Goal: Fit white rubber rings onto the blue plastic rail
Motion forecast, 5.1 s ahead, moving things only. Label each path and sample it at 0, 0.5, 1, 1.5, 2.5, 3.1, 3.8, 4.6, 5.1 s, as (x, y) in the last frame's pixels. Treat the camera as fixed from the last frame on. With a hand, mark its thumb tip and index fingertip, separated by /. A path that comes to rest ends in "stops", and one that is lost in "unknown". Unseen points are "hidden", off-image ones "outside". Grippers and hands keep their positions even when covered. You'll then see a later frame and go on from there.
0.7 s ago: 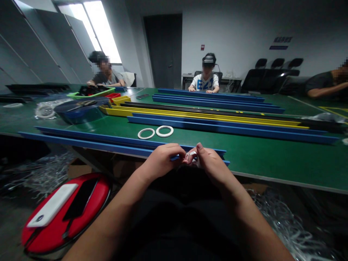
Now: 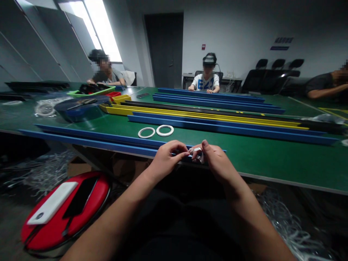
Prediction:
crumpled white tape strip: (196, 154) (194, 154) (191, 151) (183, 152) (180, 152) (182, 155) (181, 155) (183, 154) (177, 155)
left hand: (190, 153)/(188, 153) (183, 152)/(182, 154) (179, 150)/(178, 151) (179, 149)/(177, 149) (178, 149)/(181, 150) (188, 164)/(192, 161) (187, 161)/(188, 147) (180, 153)/(187, 149) (182, 155)/(181, 154)
right hand: (205, 141)/(193, 159) (203, 142)/(193, 160) (207, 139)/(197, 153) (190, 153)/(190, 139) (185, 157)/(183, 150) (187, 158)/(184, 157) (186, 158)/(179, 153) (194, 154)/(184, 147) (185, 161)/(178, 155)

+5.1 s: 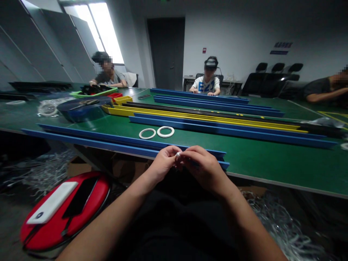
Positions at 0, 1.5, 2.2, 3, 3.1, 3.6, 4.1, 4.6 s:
crumpled white tape strip: (178, 156) (182, 154) (186, 155) (189, 155) (189, 155) (191, 154) (193, 157) (195, 159)
left hand: (183, 156)/(181, 155) (182, 154)/(184, 156) (187, 160)/(187, 145) (187, 155)/(194, 161) (190, 158)/(194, 163) (187, 153)/(192, 152) (191, 155)/(191, 151) (192, 159)/(189, 163)
right hand: (186, 162)/(179, 156) (189, 159)/(185, 157) (190, 157)/(191, 158) (192, 160)/(187, 156) (194, 161)/(189, 157) (195, 157)/(192, 151) (195, 161)/(186, 150) (204, 158)/(202, 158)

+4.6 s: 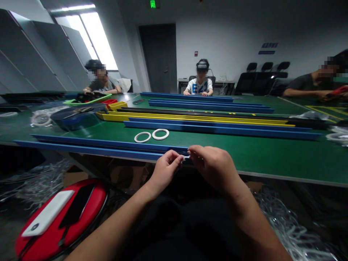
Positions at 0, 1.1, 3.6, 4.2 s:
right hand: (192, 155)/(191, 155) (168, 185)/(169, 184) (157, 209)/(152, 211) (155, 207)/(160, 204)

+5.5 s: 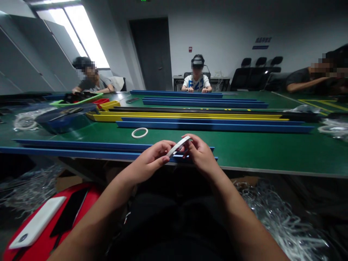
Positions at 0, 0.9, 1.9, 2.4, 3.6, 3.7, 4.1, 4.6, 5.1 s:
thin white ring: (140, 133) (141, 132) (170, 159) (168, 162) (155, 171) (160, 170) (165, 170) (174, 159) (181, 151)
thick white ring: (179, 146) (188, 137) (157, 137) stops
left hand: (170, 158)/(174, 155) (144, 138)/(142, 138) (169, 160)/(168, 162) (167, 166)/(168, 167) (172, 169)/(175, 168) (173, 169)/(176, 169) (175, 168)/(177, 169) (175, 166)/(179, 163) (175, 165)/(177, 164)
right hand: (187, 141)/(183, 137) (185, 149)/(190, 131) (176, 160)/(173, 161) (178, 164)/(177, 158) (170, 179)/(168, 164) (174, 177)/(171, 163) (175, 179)/(173, 167) (184, 174)/(180, 165) (188, 168)/(181, 163)

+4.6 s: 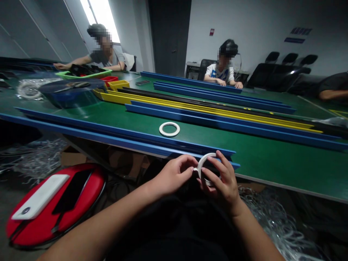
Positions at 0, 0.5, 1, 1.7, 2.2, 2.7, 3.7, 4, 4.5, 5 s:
thin white ring: (209, 170) (217, 164) (223, 158) (246, 156) (248, 156) (252, 156) (254, 163) (255, 166) (256, 166) hidden
left hand: (195, 169)/(199, 166) (195, 169)/(196, 167) (194, 168)/(195, 167) (200, 148)/(198, 150) (200, 148)/(198, 149) (203, 150)/(201, 150) (206, 150)/(203, 150) (206, 151)/(203, 150) (209, 151)/(200, 155) (209, 152)/(201, 154)
right hand: (203, 179)/(202, 171) (208, 174)/(203, 168) (213, 170)/(210, 160) (254, 157)/(232, 153) (249, 160)/(228, 158) (249, 162)/(232, 158) (246, 163)/(233, 160) (245, 159)/(231, 160) (235, 160)/(226, 159) (230, 160)/(221, 159)

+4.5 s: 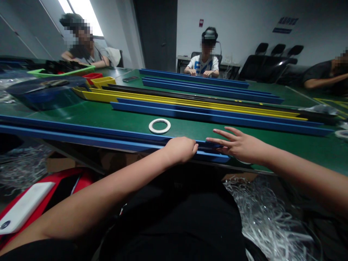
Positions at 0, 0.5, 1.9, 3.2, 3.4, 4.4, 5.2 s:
long blue plastic rail: (102, 139) (102, 139) (102, 139) (102, 139) (102, 139) (102, 139) (110, 139)
left hand: (199, 145)/(191, 149) (198, 146)/(191, 149) (200, 150)/(197, 153) (175, 143)/(171, 147) (179, 149)/(171, 150) (180, 150)/(171, 150) (178, 155)/(169, 152)
right hand: (225, 152)/(217, 152) (220, 152)/(212, 152) (219, 148)/(204, 152) (211, 149)/(200, 151) (230, 143)/(219, 142) (224, 149)/(225, 150) (224, 148)/(224, 150)

